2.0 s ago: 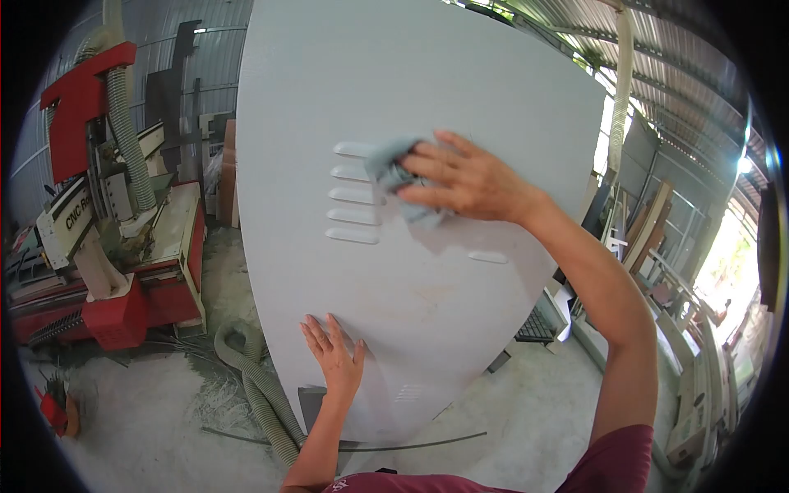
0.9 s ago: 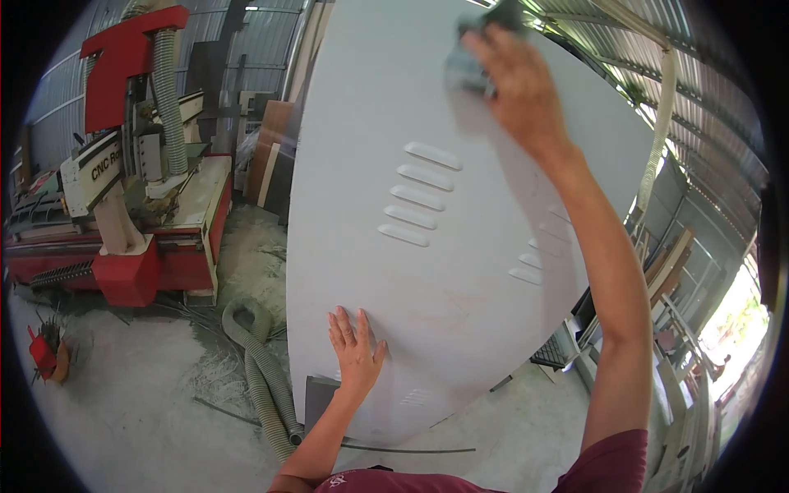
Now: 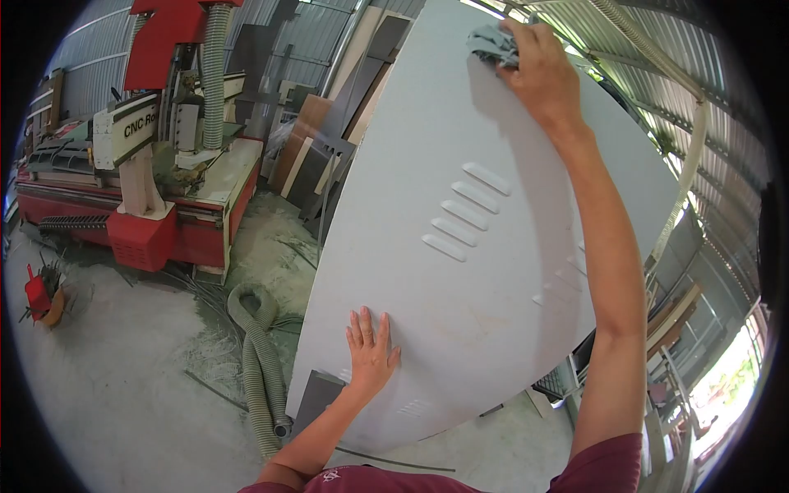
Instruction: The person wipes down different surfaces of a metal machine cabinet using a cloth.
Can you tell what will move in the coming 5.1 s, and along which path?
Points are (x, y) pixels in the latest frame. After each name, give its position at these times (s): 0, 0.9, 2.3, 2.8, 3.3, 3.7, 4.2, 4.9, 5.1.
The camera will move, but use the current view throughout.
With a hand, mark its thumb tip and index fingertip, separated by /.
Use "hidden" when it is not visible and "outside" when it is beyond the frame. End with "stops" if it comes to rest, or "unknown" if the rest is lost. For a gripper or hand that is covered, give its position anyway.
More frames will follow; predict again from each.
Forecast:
blue-grey cloth: (496, 46) (392, 103) (382, 251) (546, 142) (503, 257) (510, 285) (608, 219) (622, 251) (562, 337)
left hand: (397, 349)/(384, 314) (393, 350)/(381, 315) (403, 380)/(392, 347) (402, 380)/(393, 347) (404, 379)/(395, 347) (405, 378)/(396, 347) stops
right hand: (502, 57)/(506, 30) (410, 107)/(387, 100) (395, 280)/(370, 262) (530, 172)/(529, 122) (504, 276)/(491, 250) (508, 306)/(489, 285) (585, 242)/(598, 208) (597, 266)/(620, 236) (540, 348)/(549, 327)

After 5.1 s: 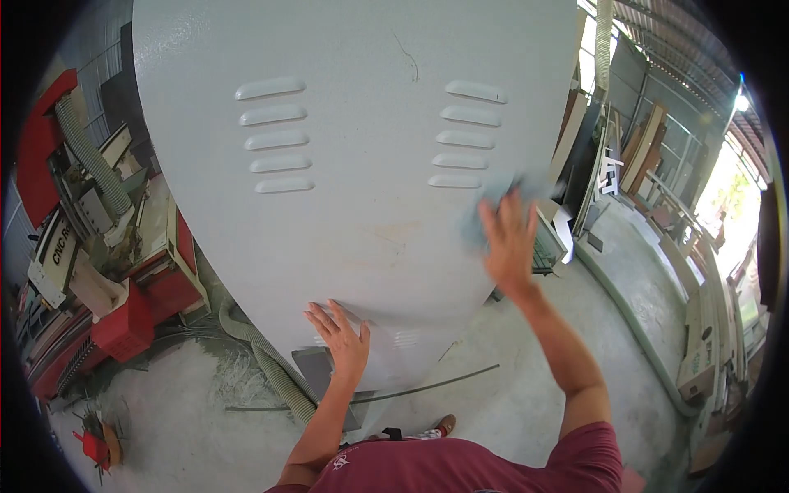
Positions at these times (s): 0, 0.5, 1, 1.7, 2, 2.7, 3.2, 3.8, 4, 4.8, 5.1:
blue-grey cloth: (503, 212) (545, 99) (499, 248) (500, 222) (457, 260) (395, 308) (360, 255) (297, 289) (290, 300) (308, 323) (439, 307)
left hand: (364, 324)/(328, 300) (366, 324)/(333, 299) (360, 324)/(327, 301) (371, 323)/(340, 303) (370, 327)/(339, 307) (295, 301)/(288, 294) (277, 302)/(277, 299) (266, 311)/(265, 302) (238, 315)/(237, 306) (244, 356)/(247, 350) (329, 360)/(332, 353)
right hand: (483, 234)/(477, 207) (539, 108)/(547, 60) (492, 266)/(490, 239) (493, 241)/(480, 227) (459, 275)/(437, 272) (413, 318)/(389, 321) (361, 280)/(333, 269) (319, 306)/(289, 307) (313, 317)/(290, 319) (319, 338)/(303, 334) (420, 308)/(448, 305)

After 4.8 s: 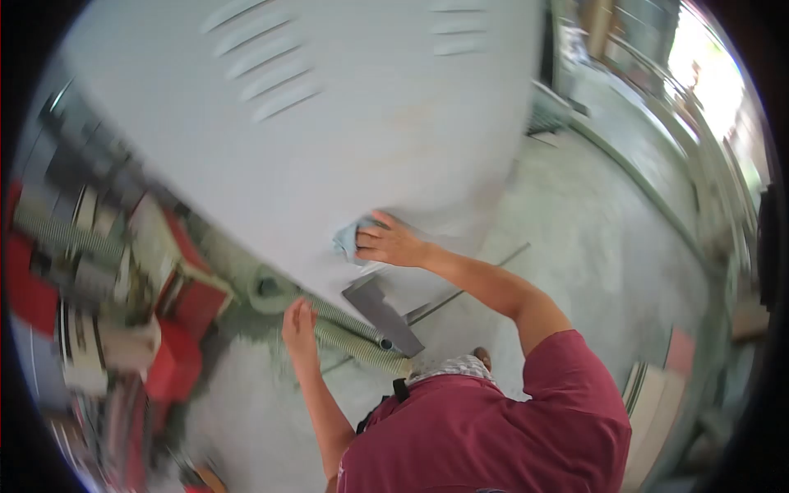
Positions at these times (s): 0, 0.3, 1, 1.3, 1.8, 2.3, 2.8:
blue-grey cloth: (354, 240) (470, 180) (512, 257) (517, 315) (468, 323) (461, 340) (602, 333)
left hand: (303, 307)/(302, 300) (390, 267)/(388, 261) (488, 290)/(472, 283) (527, 301)/(520, 301) (476, 311)/(470, 308) (467, 336)/(457, 332) (611, 330)/(601, 328)
right hand: (370, 252)/(354, 253) (453, 186)/(478, 175) (511, 266)/(517, 256) (518, 310)/(517, 305) (562, 324)/(560, 315) (555, 419)/(555, 420) (626, 376)/(620, 378)

